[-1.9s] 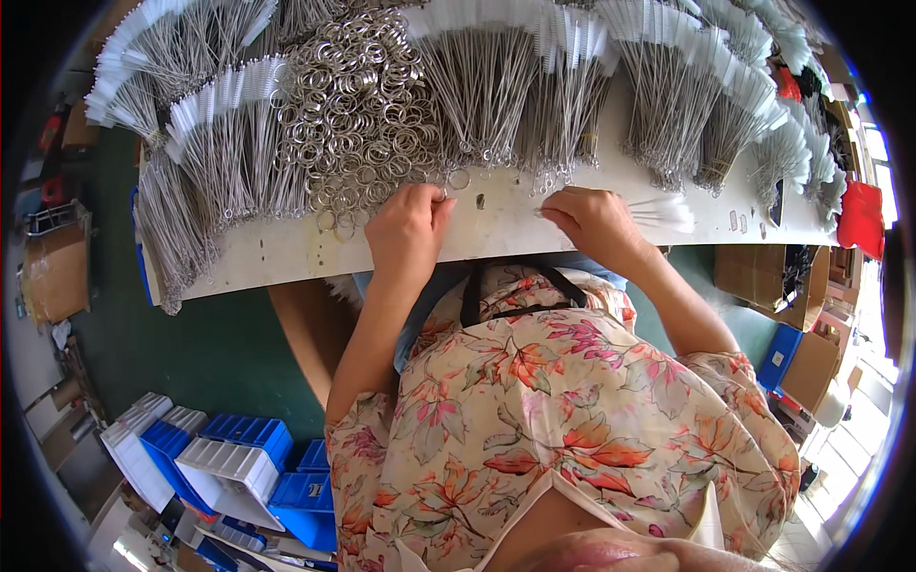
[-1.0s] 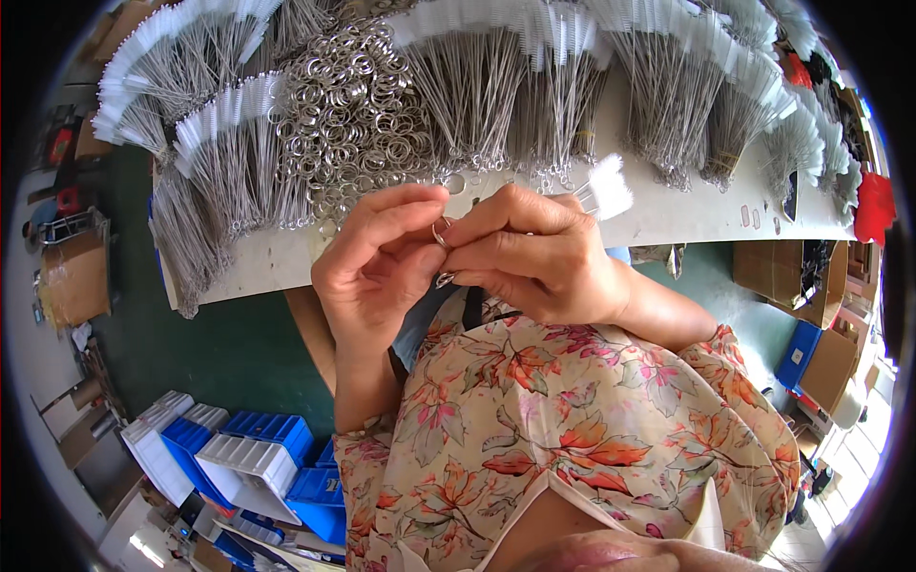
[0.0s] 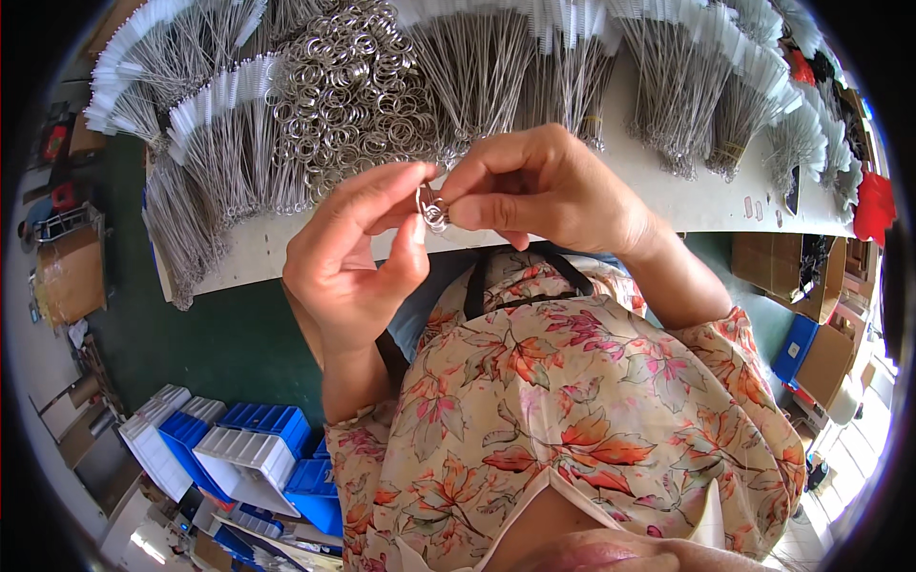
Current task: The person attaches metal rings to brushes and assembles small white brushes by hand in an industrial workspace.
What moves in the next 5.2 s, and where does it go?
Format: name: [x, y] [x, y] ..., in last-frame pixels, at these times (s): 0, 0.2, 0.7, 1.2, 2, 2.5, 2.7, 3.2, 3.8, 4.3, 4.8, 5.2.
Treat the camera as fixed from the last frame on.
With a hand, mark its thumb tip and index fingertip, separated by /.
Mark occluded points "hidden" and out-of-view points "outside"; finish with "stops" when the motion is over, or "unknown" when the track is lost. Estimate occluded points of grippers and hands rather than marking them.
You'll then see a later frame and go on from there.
bunch of white wire-handled brushes: [458, 216] [471, 218] [585, 195] [528, 198] stops
silver metal ring: [429, 202] [431, 199] [430, 200] [458, 218] stops
bunch of white wire-handled brushes: hidden hidden hidden hidden hidden hidden hidden [118, 246] [226, 227] [193, 238] [201, 192] [228, 168]
left hand: [419, 214]/[414, 167] [416, 211]/[408, 161] [422, 204]/[428, 176] [259, 133]/[249, 138] [190, 200]/[187, 209] [180, 216]/[182, 221] [180, 207]/[183, 214] [150, 253]/[148, 231] [254, 236]/[276, 225] [231, 247]/[256, 230] [237, 213]/[263, 201] [268, 193]/[290, 179]
right hand: [457, 213]/[449, 215] [460, 187]/[443, 190] [468, 217]/[457, 208] [473, 121]/[467, 111] [443, 23]/[461, 15] [437, 16]/[446, 13] [443, 29]/[453, 24] [438, 33]/[450, 20] [457, 11]/[470, 18] [688, 63]/[697, 66] [819, 123]/[812, 112] [795, 115]/[796, 114]

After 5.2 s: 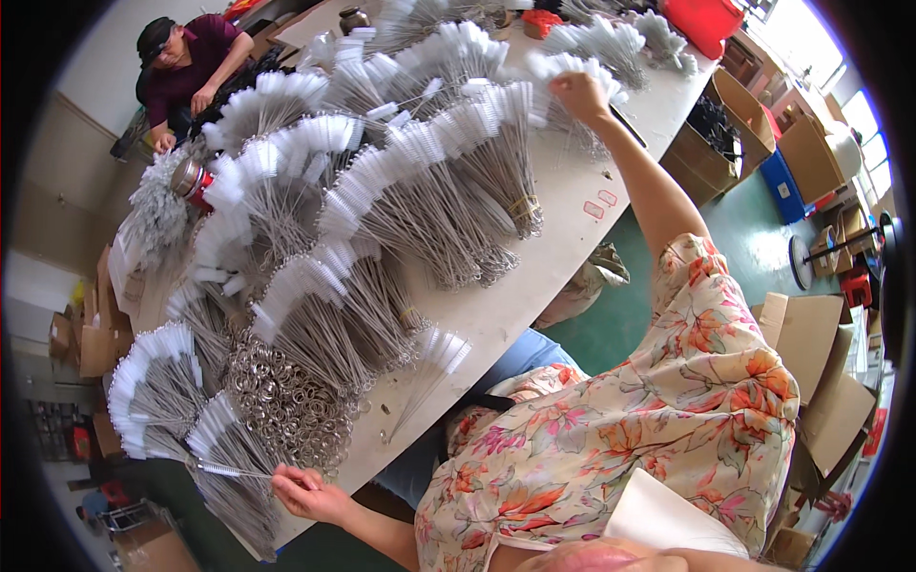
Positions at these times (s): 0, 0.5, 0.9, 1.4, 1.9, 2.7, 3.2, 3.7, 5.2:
bunch of white wire-handled brushes: [243, 473] [271, 358] [323, 475] [319, 440] [310, 432] [307, 444] [306, 436] [294, 405] [336, 446]
left hand: [273, 478]/[280, 464] [323, 380]/[320, 363] [314, 444]/[299, 440] [264, 484]/[211, 442] [309, 453]/[291, 443] [305, 444]/[309, 447] [300, 446]/[303, 447] [316, 460]/[318, 462] [297, 469]/[302, 451]
right hand: [553, 85]/[555, 80] [316, 309]/[313, 327] [320, 386]/[321, 392] [317, 434]/[323, 441] [258, 381]/[255, 395] [258, 387]/[257, 397] [266, 392]/[266, 398] [256, 404]/[268, 407] [270, 393]/[266, 415]

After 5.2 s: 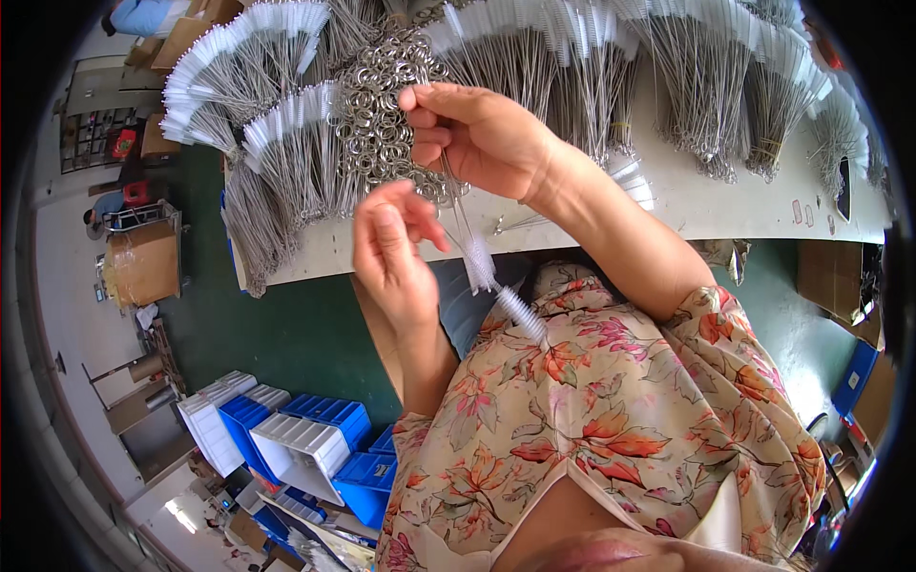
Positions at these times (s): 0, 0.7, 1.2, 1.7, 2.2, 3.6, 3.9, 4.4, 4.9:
bunch of white wire-handled brushes: [575, 206] [575, 206] [575, 206] [575, 206] [575, 206] [575, 206] [575, 206] [575, 206] [503, 222]
silver metal ring: [499, 226] [499, 226] [499, 226] [499, 226] hidden hidden hidden [498, 227] [459, 217]
bunch of white wire-handled brushes: [458, 207] [451, 156] [435, 178] [442, 198] [413, 204] hidden [458, 258] [763, 220] [602, 207]
left hand: [382, 208]/[402, 190] [433, 198]/[444, 166] [426, 210]/[451, 194] [410, 206]/[407, 204] [406, 219]/[419, 209] [472, 346]/[468, 128] [453, 281]/[446, 240] [492, 238]/[482, 233] [464, 220]/[465, 205]
right hand: [418, 96]/[392, 118] [446, 49]/[411, 51] [431, 48]/[390, 58] [414, 98]/[387, 116] [389, 121]/[396, 163] [423, 265]/[430, 275] [447, 275]/[483, 311] [687, 209]/[691, 207] [516, 244]/[510, 237]

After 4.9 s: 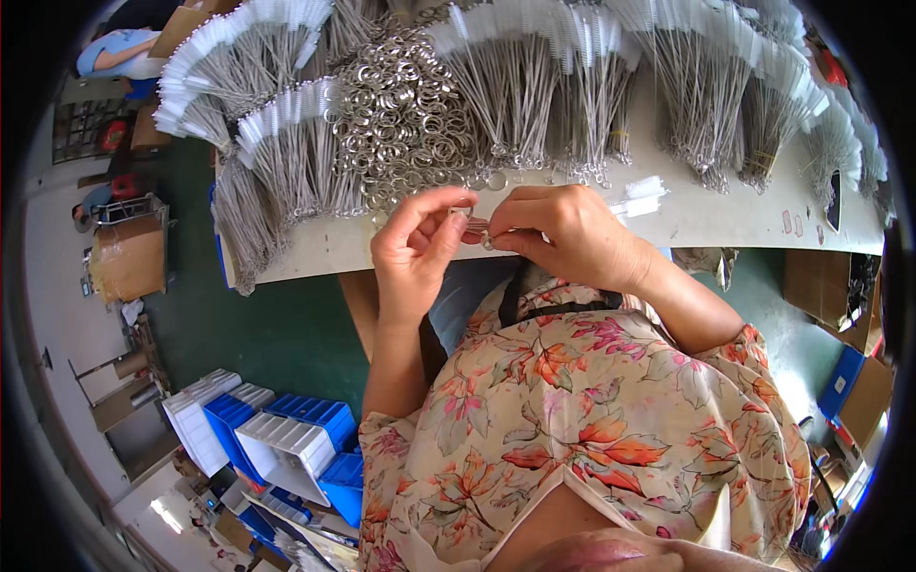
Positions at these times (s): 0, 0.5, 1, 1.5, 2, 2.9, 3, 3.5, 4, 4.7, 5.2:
bunch of white wire-handled brushes: [501, 220] [499, 214] [496, 206] [480, 203] [397, 123] [331, 122] [331, 128] [277, 311] [412, 302] hidden hidden
silver metal ring: [459, 214] [465, 214] [448, 185] [414, 163] [341, 82] [310, 59] [295, 62] [291, 243] hidden hidden hidden
bunch of white wire-handled brushes: [598, 209] [551, 243] [497, 183] [465, 188] [415, 123] [387, 99] [362, 113] [283, 303] [412, 302] hidden hidden
left hand: [461, 218]/[463, 202] [449, 214]/[462, 191] [437, 198]/[416, 145] [392, 167]/[395, 114] [320, 75]/[340, 63] [254, 68]/[274, 58] [248, 71]/[267, 62] [258, 262]/[274, 249] [433, 263]/[434, 263] [222, 226]/[222, 217] [256, 50]/[250, 54]
right hand: [513, 242]/[507, 235] [508, 224]/[500, 222] [488, 179]/[477, 181] [453, 171]/[443, 162] [385, 77]/[377, 81] [320, 76]/[319, 72] [314, 87]/[314, 78] [449, 193]/[446, 189] [491, 226]/[491, 221] [477, 201]/[471, 196] outside

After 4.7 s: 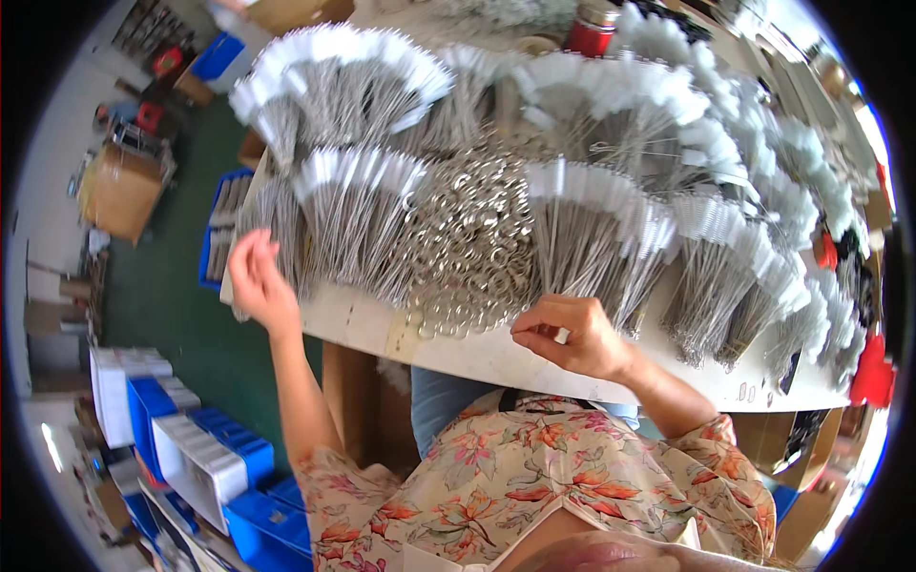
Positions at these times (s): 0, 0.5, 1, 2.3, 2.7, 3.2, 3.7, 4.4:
bunch of white wire-handled brushes: hidden hidden hidden [324, 240] [384, 283] [481, 219] [513, 354] [547, 362]
left hand: [262, 246]/[263, 236] [356, 79]/[348, 80] [441, 98]/[427, 103] [321, 279]/[338, 273] [362, 306]/[379, 304] [510, 262]/[518, 239] [534, 311]/[531, 300] [548, 395]/[566, 318]
right hand: [525, 340]/[521, 334] [571, 119]/[567, 118] [526, 94]/[525, 93] [732, 146]/[732, 142] [738, 165]/[741, 161] [671, 181]/[624, 171] [569, 265]/[546, 264] [544, 368]/[538, 365]

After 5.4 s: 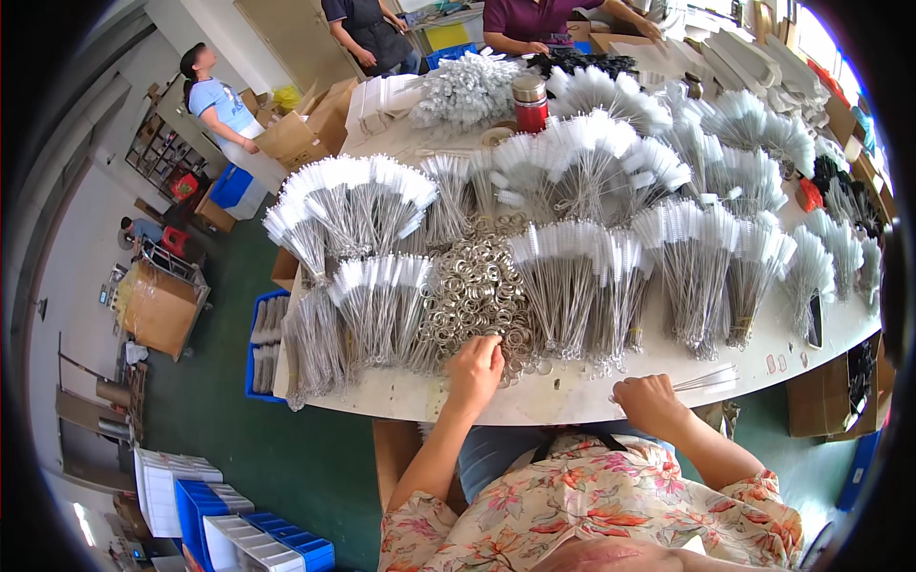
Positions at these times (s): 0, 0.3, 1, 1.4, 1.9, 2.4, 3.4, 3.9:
bunch of white wire-handled brushes: [687, 383] [675, 402] [576, 396] [624, 380] [530, 360] [516, 364] [498, 375] [499, 375]
silver metal ring: [495, 337] [480, 324] [542, 371] [529, 367] [506, 359] [505, 361] [499, 366] [501, 372]
left hand: [498, 347]/[498, 338] [482, 339]/[484, 325] [537, 374]/[541, 365] [530, 388]/[538, 380] [495, 369]/[492, 334] [493, 367]/[498, 338] [491, 374]/[492, 343] [495, 383]/[498, 352]
right hand: [623, 402]/[624, 400] [604, 409]/[607, 409] [552, 394]/[547, 395] [554, 413]/[542, 405] [529, 364]/[523, 362] [518, 360]/[516, 361] [512, 363]/[509, 360] [516, 369]/[512, 369]

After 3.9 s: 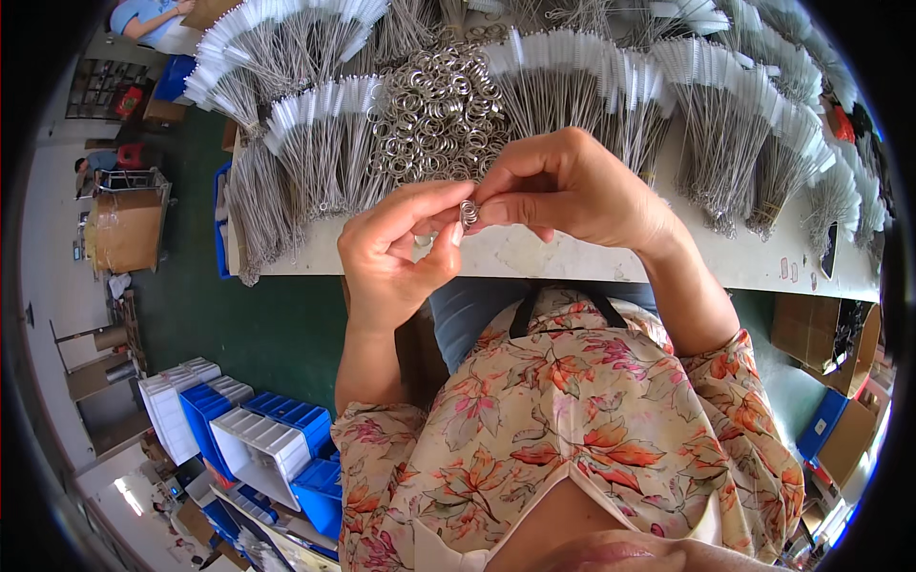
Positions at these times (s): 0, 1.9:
silver metal ring: [468, 213] [455, 198]
left hand: [460, 228]/[462, 184] [450, 216]/[443, 173]
right hand: [489, 210]/[484, 210] [472, 199]/[469, 209]

